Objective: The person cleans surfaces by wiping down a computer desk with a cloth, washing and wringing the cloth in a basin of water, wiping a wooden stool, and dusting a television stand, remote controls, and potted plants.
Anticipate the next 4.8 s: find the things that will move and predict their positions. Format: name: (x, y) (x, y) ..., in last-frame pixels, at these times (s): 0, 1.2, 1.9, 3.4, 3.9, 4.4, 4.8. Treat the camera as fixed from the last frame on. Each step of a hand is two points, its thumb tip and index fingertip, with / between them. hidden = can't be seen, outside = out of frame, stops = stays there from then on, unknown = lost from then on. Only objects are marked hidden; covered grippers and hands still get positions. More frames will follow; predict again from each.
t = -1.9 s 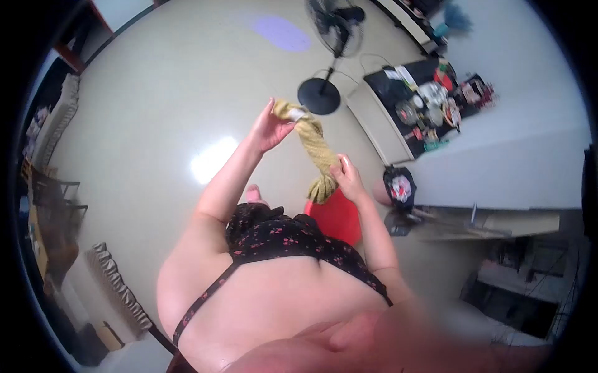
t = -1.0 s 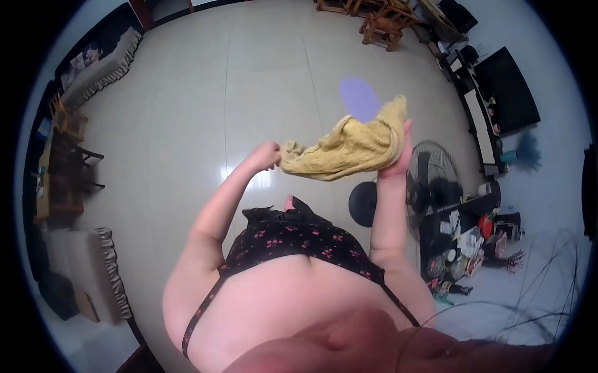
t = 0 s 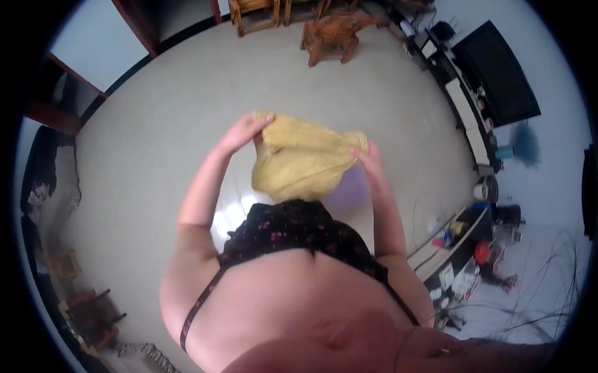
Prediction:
yellow cloth: (301, 157) (329, 8) (320, 11) outside outside stops
small reddish wooden chair: (335, 35) (335, 35) (339, 33) (354, 6) (360, 7) (357, 4) (356, 2)
left hand: (270, 112)/(271, 128) (321, 3)/(327, 6) (339, 10)/(330, 16) outside outside outside outside
right hand: (351, 148)/(351, 137) (371, 10)/(371, 9) (362, 17)/(358, 22) outside outside outside outside

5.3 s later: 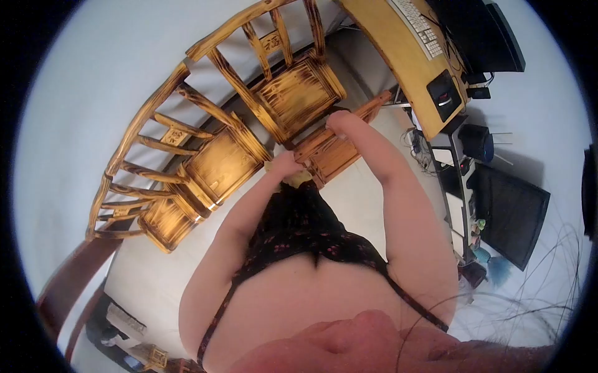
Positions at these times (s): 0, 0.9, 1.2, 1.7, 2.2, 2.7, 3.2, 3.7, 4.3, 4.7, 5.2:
yellow cloth: (297, 178) (269, 149) (262, 148) (365, 184) (481, 240) (480, 222) (465, 186) (462, 187) (461, 183) (461, 182) (453, 173)
small reddish wooden chair: (331, 149) (315, 123) (303, 122) (307, 136) stops
left hand: (304, 168)/(294, 164) (275, 136)/(271, 130) (267, 131)/(259, 127) (383, 173)/(373, 167) (482, 229)/(479, 227) (478, 220)/(474, 216) (464, 197)/(459, 199) (462, 177)/(463, 177) (472, 165)/(471, 163) (470, 154)/(470, 150) (476, 157)/(476, 154)
right hand: (344, 133)/(334, 131) (353, 184)/(351, 169) (378, 248)/(381, 237) (412, 263)/(416, 256) (471, 239)/(484, 234) (488, 224)/(485, 220) (464, 184)/(469, 181) (463, 177)/(468, 171) (464, 178)/(468, 174) (464, 178)/(469, 174) (464, 160)/(467, 156)

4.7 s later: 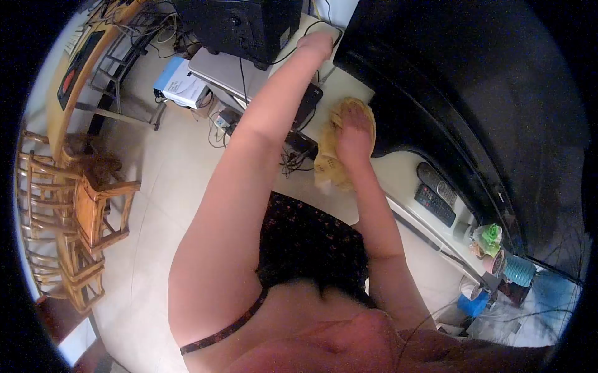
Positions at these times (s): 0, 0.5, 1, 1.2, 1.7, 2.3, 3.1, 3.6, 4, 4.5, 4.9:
yellow cloth: (336, 145) (321, 136) (299, 119) (289, 98) (292, 109) (311, 137) (279, 136) (328, 149) (296, 129) (305, 147) (301, 143)
black set-top box with cables: (310, 103) (282, 101) (255, 98) (245, 100) (239, 93) (239, 91) (236, 91) (237, 92) (241, 91) (238, 91) (231, 87)
left hand: (325, 55)/(324, 49) (303, 38)/(303, 36) (288, 29)/(281, 26) (274, 29)/(268, 26) (265, 25)/(260, 25) (267, 25)/(263, 21) (268, 27)/(261, 26) (270, 26)/(266, 23) (266, 26)/(262, 23) (265, 29)/(263, 27) (267, 32)/(256, 31)
right hand: (341, 127)/(349, 105) (328, 82)/(335, 71) (309, 66)/(332, 55) (313, 40)/(335, 34) (291, 61)/(297, 43) (315, 121)/(322, 97) (272, 104)/(267, 91) (329, 121)/(317, 104) (307, 99)/(307, 86) (316, 92)/(315, 85) (294, 105)/(289, 99)

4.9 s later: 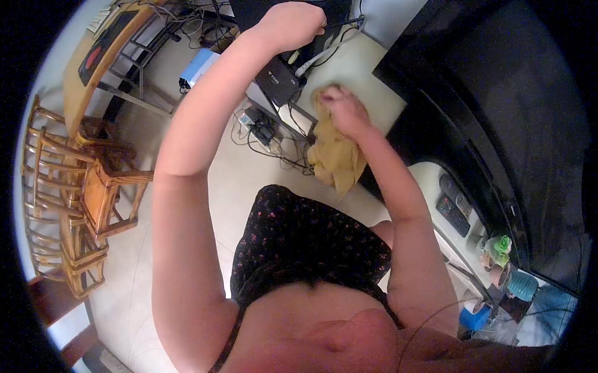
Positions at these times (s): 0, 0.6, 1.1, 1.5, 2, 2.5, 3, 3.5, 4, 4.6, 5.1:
yellow cloth: (335, 145) (328, 144) (336, 141) (346, 136) (351, 137) (343, 152) (232, 124) (238, 80) (252, 80) (239, 87) (262, 111)
black set-top box with cables: (278, 80) (277, 82) (281, 85) (303, 97) (333, 99) (342, 99) (329, 93) stops
left hand: (322, 31)/(310, 29) (320, 31)/(310, 29) (318, 31)/(311, 27) (342, 36)/(332, 34) (362, 38)/(359, 38) (353, 53)/(356, 49) (237, 131)/(212, 97) (274, 70)/(274, 63) (252, 53)/(245, 46) (233, 51)/(233, 47) (266, 98)/(270, 90)
right hand: (330, 107)/(326, 101) (338, 131)/(326, 124) (339, 109)/(336, 102) (377, 110)/(387, 97) (376, 109)/(384, 94) (364, 147)/(366, 133) (257, 150)/(261, 114) (371, 142)/(374, 133) (364, 140)/(365, 131) stops

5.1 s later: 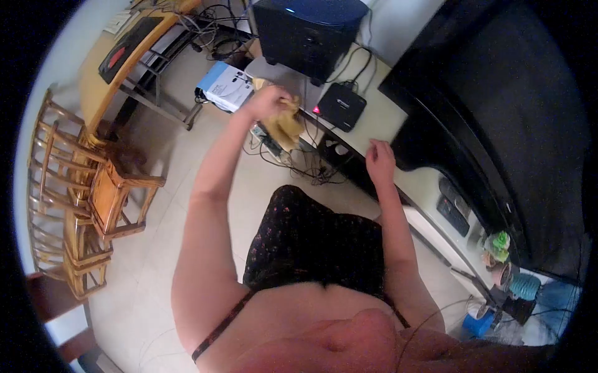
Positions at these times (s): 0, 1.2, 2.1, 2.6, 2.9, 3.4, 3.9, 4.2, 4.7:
yellow cloth: (282, 121) (407, 155) (401, 165) (405, 166) (400, 168) (403, 162) (399, 192) (355, 174) (406, 206)
left hand: (286, 109)/(289, 102) (389, 162)/(386, 139) (385, 187)/(383, 174) (393, 175)/(387, 168) (382, 198)/(379, 189) (380, 186)/(378, 177) (366, 218)/(367, 209) (356, 218)/(357, 209) (381, 240)/(379, 230)
right hand: (371, 151)/(372, 142) (401, 153)/(420, 145) (399, 142)/(410, 129) (413, 134)/(422, 129) (401, 145)/(413, 130) (387, 137)/(400, 121) (394, 182)/(413, 173) (359, 162)/(368, 146) (405, 201)/(424, 192)

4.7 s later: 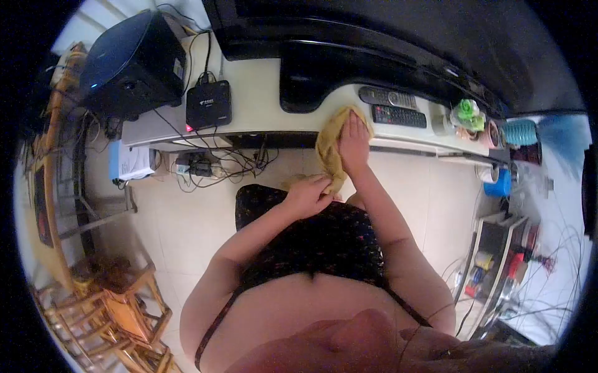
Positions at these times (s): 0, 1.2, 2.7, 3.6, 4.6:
yellow cloth: (336, 145) (365, 141) (341, 148) (399, 166) (404, 132)
grey remote control: (388, 98) (389, 101) (337, 118) (265, 79) (256, 86)
black remote control: (399, 117) (399, 117) (399, 117) (399, 117) (269, 89)
left hand: (332, 197)/(324, 187) (364, 111)/(366, 88) (328, 152)/(311, 132) (286, 108)/(265, 97) (280, 109)/(260, 108)
right hand: (335, 138)/(347, 117) (371, 140)/(373, 131) (355, 149)/(347, 147) (427, 155)/(425, 147) (444, 104)/(441, 93)

